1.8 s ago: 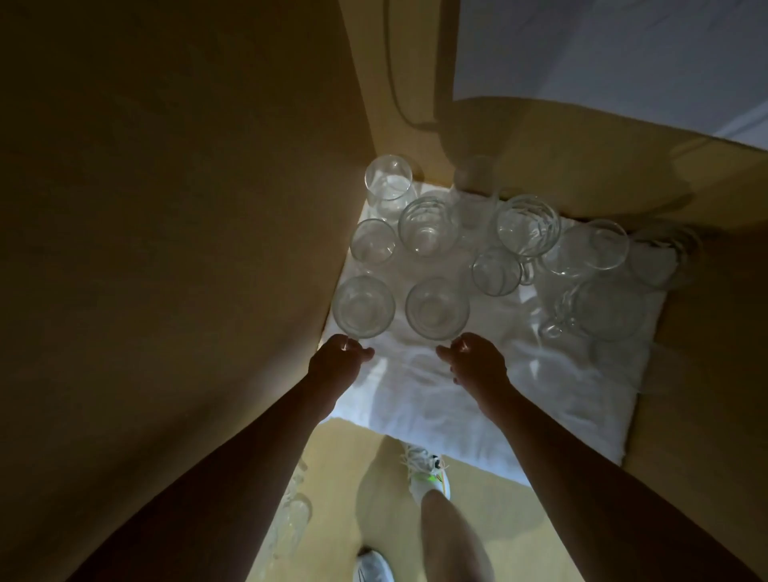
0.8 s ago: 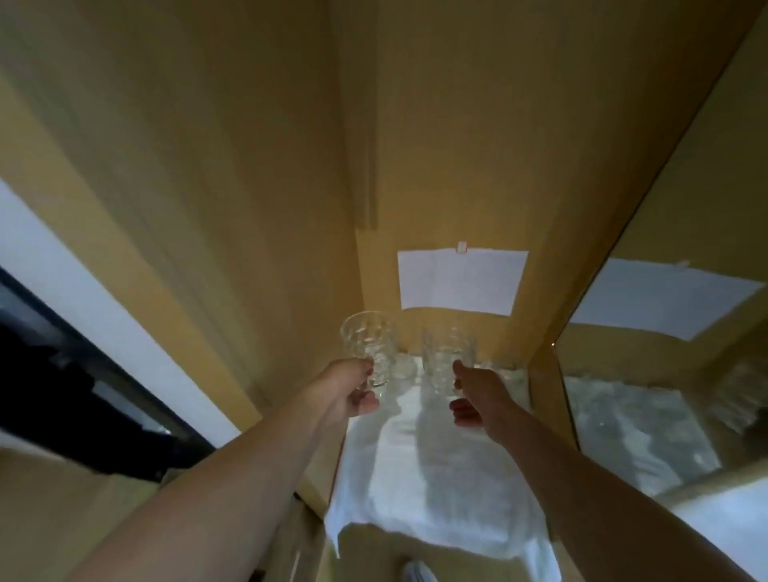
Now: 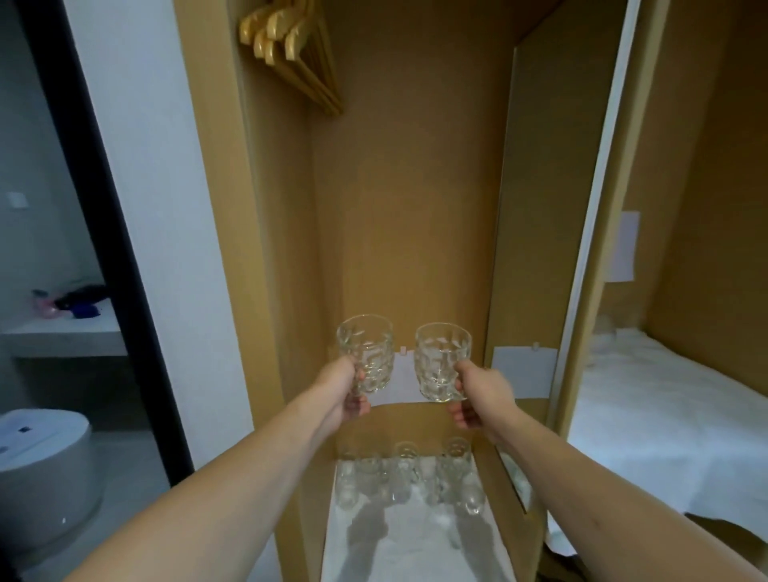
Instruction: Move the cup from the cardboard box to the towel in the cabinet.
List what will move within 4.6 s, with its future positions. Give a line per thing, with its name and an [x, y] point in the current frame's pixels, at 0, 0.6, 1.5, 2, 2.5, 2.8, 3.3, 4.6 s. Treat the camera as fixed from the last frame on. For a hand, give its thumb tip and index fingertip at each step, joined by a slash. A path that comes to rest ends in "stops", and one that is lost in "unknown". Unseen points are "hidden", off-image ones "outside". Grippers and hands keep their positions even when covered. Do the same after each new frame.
dimpled glass mug: [366, 352] [489, 385] [759, 482] [720, 422] [662, 394] [656, 385] [661, 358] [643, 349]
dimpled glass mug: [442, 360] [579, 414] outside outside [753, 421] [738, 402] [704, 365] [670, 345]
left hand: [358, 368]/[363, 377] [465, 394]/[473, 411] [716, 484]/[727, 506] [694, 425]/[702, 439] [653, 408]/[661, 413] [647, 395]/[654, 402] [655, 378]/[661, 381] [658, 367]/[621, 352]
right hand: [457, 365]/[458, 388] [594, 412]/[600, 445] outside outside [762, 428]/[758, 452] [743, 409]/[738, 430] [710, 383]/[708, 391] [667, 366]/[673, 344]

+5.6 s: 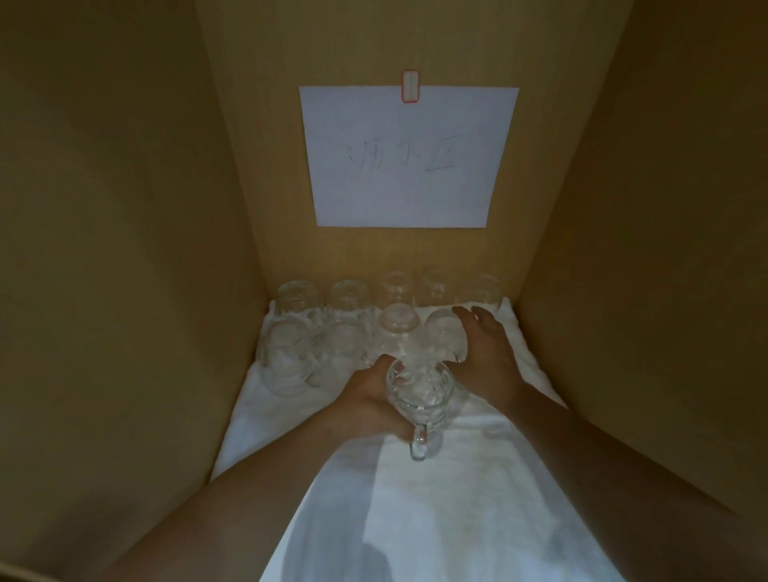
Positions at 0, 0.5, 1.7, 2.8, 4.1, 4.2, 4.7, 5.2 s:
dimpled glass mug: [420, 391] [447, 389] [504, 369] [500, 354] [500, 354] [500, 354] [500, 354] hidden
left hand: [420, 439]/[408, 376] [468, 419]/[432, 371] [423, 390]/[417, 352] [430, 414]/[417, 375] outside outside outside outside
right hand: [438, 363]/[456, 310] [478, 381]/[472, 386] [485, 383]/[515, 320] [476, 418]/[498, 351] outside outside outside outside

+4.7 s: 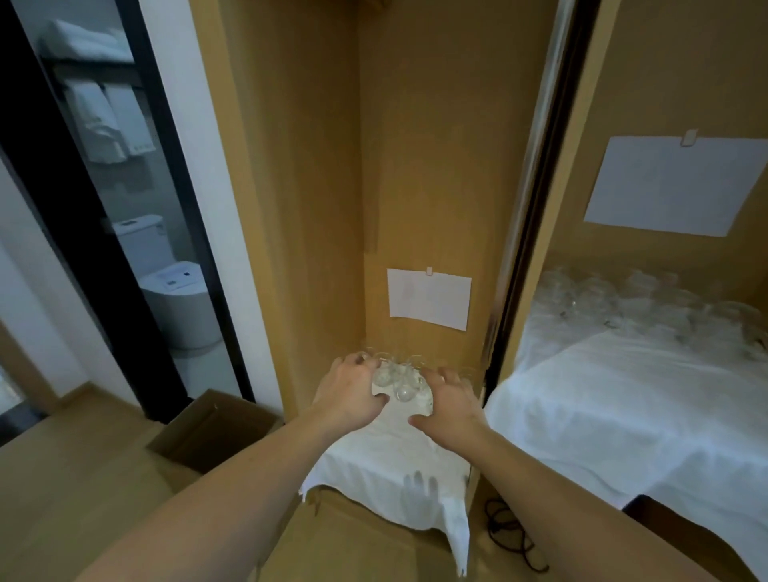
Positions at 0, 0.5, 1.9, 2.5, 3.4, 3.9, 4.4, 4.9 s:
tall clear tumbler: hidden hidden [361, 356] [361, 356] [363, 350] [370, 281] [371, 223] [363, 198]
tall clear tumbler: [406, 385] [406, 385] [406, 385] [406, 385] [403, 365] [404, 289] [405, 224] [405, 207]
left hand: [387, 392]/[379, 357] [358, 345]/[349, 324] [363, 344]/[357, 336] [369, 367]/[352, 352] [373, 359]/[362, 348] [381, 286]/[370, 276] [381, 211]/[362, 205] [366, 163]/[370, 171]
right hand: [408, 415]/[421, 367] [377, 360]/[387, 326] [386, 364]/[407, 355] [394, 383]/[418, 379] [391, 364]/[411, 360] [392, 290]/[406, 289] [394, 209]/[423, 215] [400, 176]/[423, 188]

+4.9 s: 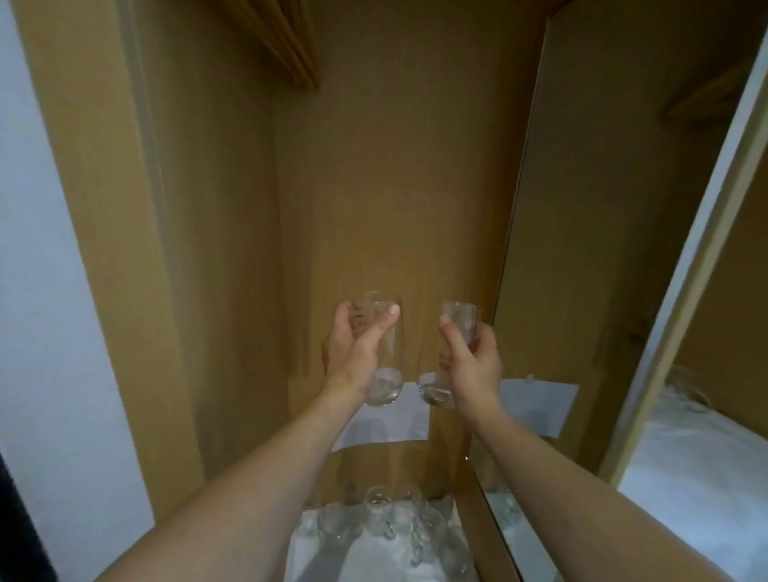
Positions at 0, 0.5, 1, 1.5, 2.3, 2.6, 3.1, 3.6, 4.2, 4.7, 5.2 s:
tall clear tumbler: [382, 350] [464, 386] [745, 522] outside outside [744, 478] [637, 447] [591, 430] [583, 442] [562, 423] [558, 407]
tall clear tumbler: [448, 354] [541, 401] outside outside outside outside [698, 445] [636, 421] [628, 427] stops
left hand: [396, 305]/[378, 306] [484, 323]/[456, 340] outside/[736, 450] outside outside outside/[728, 432] [671, 401]/[625, 411] [629, 401]/[577, 401] [632, 454]/[582, 420] [598, 451]/[564, 410] [587, 414]/[569, 401]
right hand: [444, 316]/[455, 321] [538, 361]/[545, 372] outside outside outside outside [701, 412]/[701, 416] [633, 419]/[634, 396] [640, 456]/[634, 408] [636, 458]/[627, 412] [637, 457]/[628, 407]

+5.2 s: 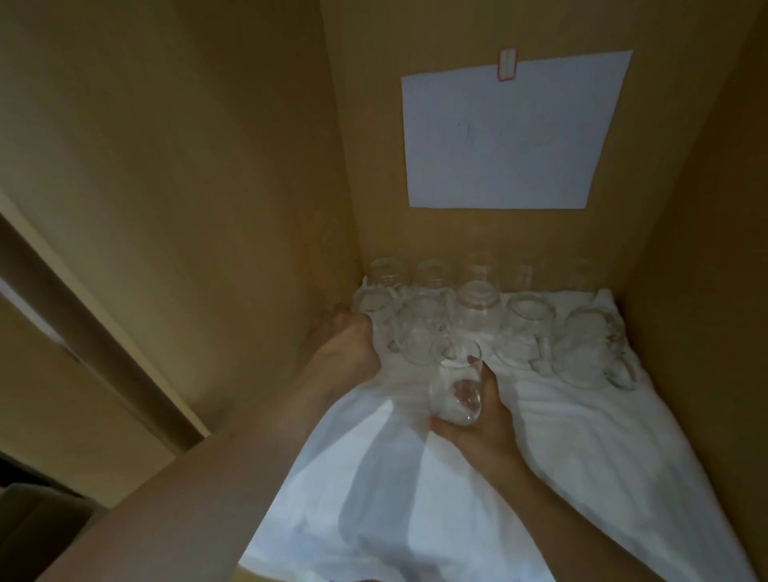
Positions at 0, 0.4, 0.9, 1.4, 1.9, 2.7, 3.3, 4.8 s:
tall clear tumbler: [457, 383] [464, 352] [412, 352] [401, 356] [412, 348] [412, 348] [412, 348] hidden
left hand: [357, 359]/[357, 339] [374, 351]/[377, 316] [372, 356]/[369, 312] [367, 354]/[368, 306] [365, 367]/[354, 313] [268, 535]/[265, 458] outside [64, 506]/[72, 463]
right hand: [423, 424]/[466, 359] [450, 413]/[462, 337] [415, 369]/[398, 320] [407, 365]/[383, 318] [392, 389]/[377, 312] [308, 523]/[308, 417] outside [93, 508]/[136, 455]

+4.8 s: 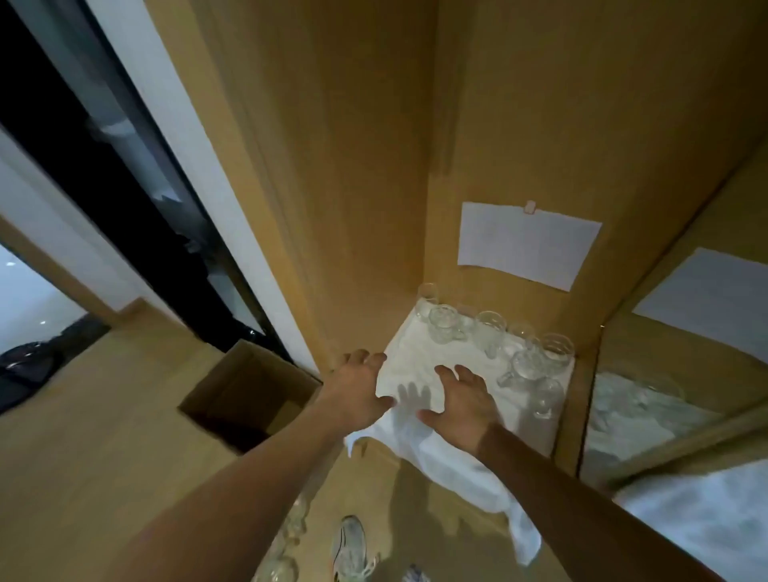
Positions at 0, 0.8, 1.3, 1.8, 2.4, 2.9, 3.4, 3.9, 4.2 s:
dimpled glass mug: [528, 366] [528, 366] [528, 366] [528, 366] [526, 364] [480, 358] [441, 262] [413, 197] [454, 265]
rounded clear tumbler: [546, 400] [546, 400] [546, 400] [546, 400] [550, 403] [524, 394] [504, 303] [484, 283] [547, 436]
left hand: [394, 398]/[382, 355] [434, 350]/[433, 321] [472, 361]/[465, 343] [506, 384]/[497, 371] [514, 387]/[508, 384] [473, 371]/[467, 374] [428, 270]/[423, 278] [371, 223]/[368, 235] [409, 306]/[415, 317]
right hand: [417, 407]/[438, 364] [460, 386]/[496, 373] [500, 383]/[528, 387] [515, 399]/[556, 422] [525, 391]/[563, 407] [499, 386]/[536, 395] [476, 307]/[515, 299] [436, 276]/[548, 259] [495, 383]/[652, 388]

